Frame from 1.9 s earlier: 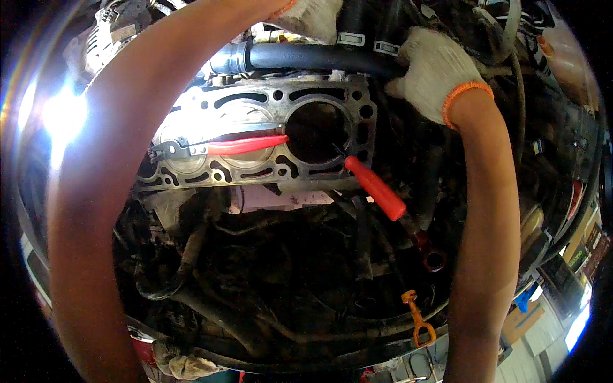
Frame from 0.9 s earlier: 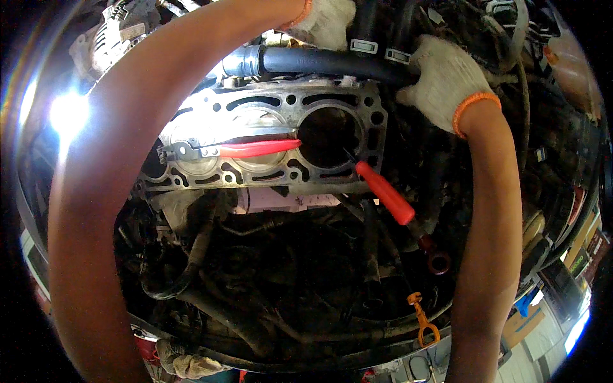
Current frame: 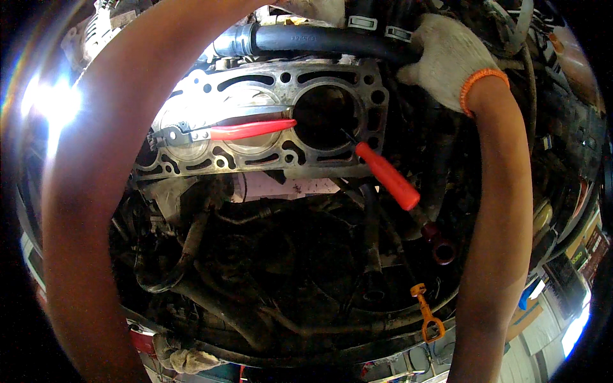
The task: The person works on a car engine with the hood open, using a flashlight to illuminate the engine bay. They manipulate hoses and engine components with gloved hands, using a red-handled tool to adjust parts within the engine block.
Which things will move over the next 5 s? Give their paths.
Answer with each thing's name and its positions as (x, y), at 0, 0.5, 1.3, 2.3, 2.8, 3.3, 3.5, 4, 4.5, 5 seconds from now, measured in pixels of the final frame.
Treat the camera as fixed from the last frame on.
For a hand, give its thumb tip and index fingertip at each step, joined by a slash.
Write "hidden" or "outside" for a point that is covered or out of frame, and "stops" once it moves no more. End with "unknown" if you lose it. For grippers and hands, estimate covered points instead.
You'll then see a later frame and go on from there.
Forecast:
black rubber coolant hose with two branches: (340, 41) (335, 43) (335, 45) (345, 44) (333, 46) (326, 45) (328, 45) (324, 57) (331, 55) (322, 56)
left hand: (336, 27)/(347, 29) (331, 21)/(341, 24) (320, 32)/(315, 27) (338, 31)/(350, 33) (328, 29)/(343, 32) (303, 23)/(308, 20) (316, 26)/(321, 25) (303, 37)/(297, 36) (327, 34)/(315, 37) (311, 37)/(304, 36)
right hand: (409, 73)/(429, 53) (406, 71)/(422, 47) (402, 71)/(420, 49) (414, 74)/(433, 53) (402, 68)/(418, 45) (396, 66)/(413, 44) (399, 74)/(413, 49) (396, 73)/(410, 53) (408, 79)/(412, 65) (414, 67)/(407, 58)

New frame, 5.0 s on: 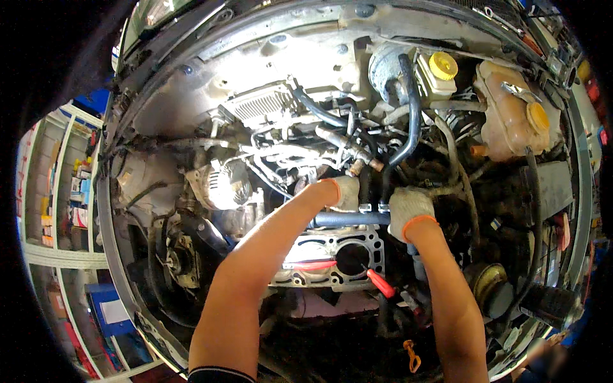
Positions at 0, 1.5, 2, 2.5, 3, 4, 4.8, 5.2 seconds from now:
left hand: (349, 204)/(346, 204) (291, 219)/(289, 209) (293, 222)/(292, 208) (293, 219)/(293, 208) (294, 218)/(294, 210) (306, 232)/(307, 221) (308, 227)/(307, 217) (320, 231)/(310, 209)
right hand: (403, 217)/(401, 212) (422, 217)/(425, 204) (412, 245)/(433, 235) (410, 252)/(429, 240) (415, 249)/(431, 236) (406, 251)/(424, 241) (409, 253)/(428, 234) (412, 247)/(431, 239)

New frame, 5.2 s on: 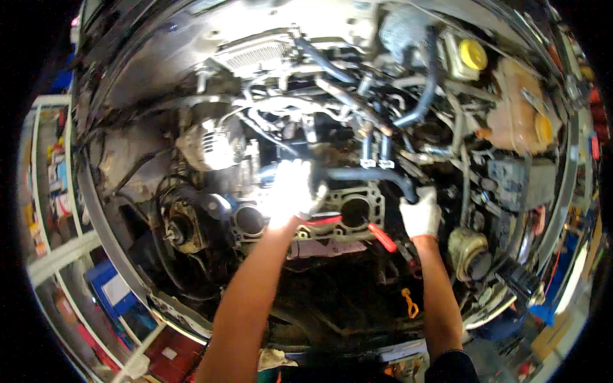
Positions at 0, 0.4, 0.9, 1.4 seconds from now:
left hand: (319, 184)/(308, 163) (318, 181)/(302, 161) (307, 177)/(292, 162) (303, 175)/(290, 161)
right hand: (404, 199)/(421, 194) (406, 208)/(416, 197) outside outside

